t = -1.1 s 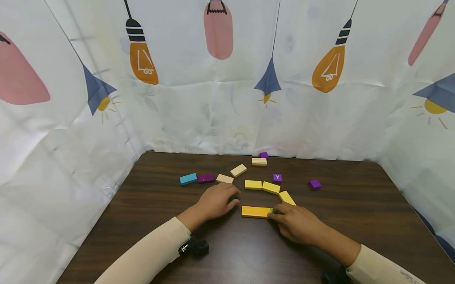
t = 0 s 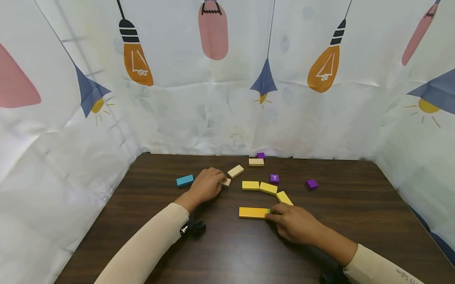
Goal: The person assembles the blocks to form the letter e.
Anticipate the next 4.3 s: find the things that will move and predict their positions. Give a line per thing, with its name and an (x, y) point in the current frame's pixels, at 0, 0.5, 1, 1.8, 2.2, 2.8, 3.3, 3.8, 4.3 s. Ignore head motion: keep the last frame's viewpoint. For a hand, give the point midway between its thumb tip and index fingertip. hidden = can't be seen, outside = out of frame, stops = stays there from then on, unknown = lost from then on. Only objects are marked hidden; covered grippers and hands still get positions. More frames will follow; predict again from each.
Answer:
plain light wooden block: (225, 181) (225, 182) (227, 184) (235, 188) stops
left hand: (216, 184) (218, 185) (220, 188) (228, 191) (228, 192) (229, 192) (229, 192) (225, 181) (224, 175)

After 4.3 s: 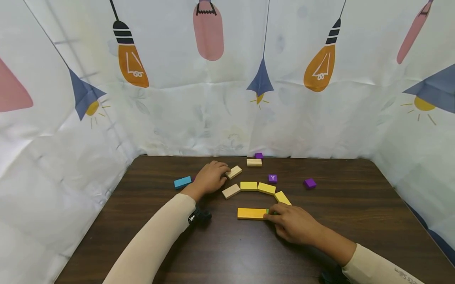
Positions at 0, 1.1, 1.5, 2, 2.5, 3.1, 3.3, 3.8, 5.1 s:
striped light wooden block: (234, 172) (229, 177) (228, 178) (227, 179) (221, 178) (219, 192) (218, 198) (219, 206) (220, 209)
left hand: (222, 176) (218, 182) (220, 178) (220, 180) (214, 181) (211, 196) (211, 202) (212, 210) (223, 192)

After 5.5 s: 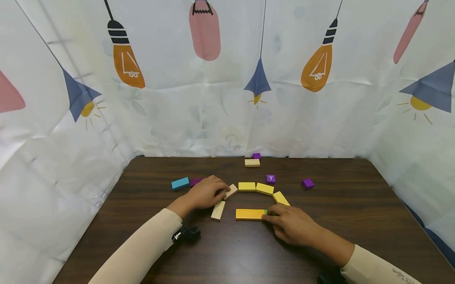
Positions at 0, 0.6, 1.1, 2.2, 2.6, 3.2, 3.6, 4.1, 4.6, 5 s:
left hand: (221, 195) (221, 196) (221, 196) (211, 213) (211, 213) (211, 203) (204, 187) (224, 180) (247, 180) (258, 180)

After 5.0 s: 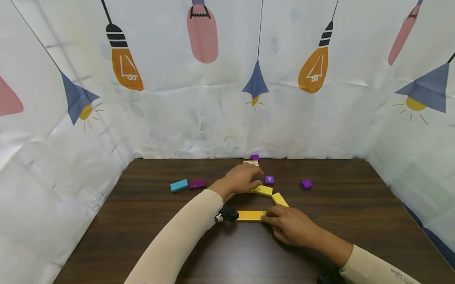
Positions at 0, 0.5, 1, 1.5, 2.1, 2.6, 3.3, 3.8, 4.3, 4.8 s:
purple letter cube: (269, 181) (269, 181) (270, 181) (269, 181) (260, 174) (247, 174) (230, 179) (229, 184) (228, 193) (228, 207)
left hand: (256, 181) (264, 181) (265, 182) (263, 181) (255, 176) (242, 177) (227, 182) (226, 186) (226, 197) (228, 210)

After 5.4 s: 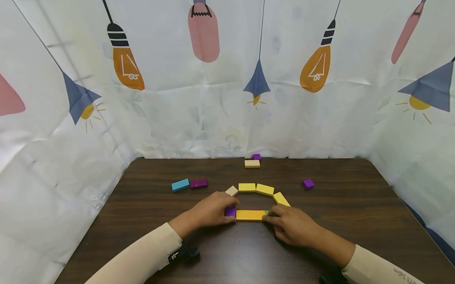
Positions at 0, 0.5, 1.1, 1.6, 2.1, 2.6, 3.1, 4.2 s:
blue block: (181, 185) (181, 185) (181, 185) (181, 185) (182, 185) (178, 185) (176, 190) (198, 203)
left hand: (231, 215) (231, 217) (221, 205) (197, 191) (180, 186) (173, 189) (167, 192) (189, 209)

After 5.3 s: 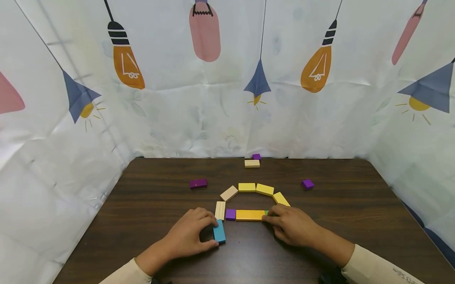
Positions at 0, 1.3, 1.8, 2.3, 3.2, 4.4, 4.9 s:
left hand: (210, 239) (214, 242) (217, 230) (214, 203) (188, 186) (230, 221) (229, 223)

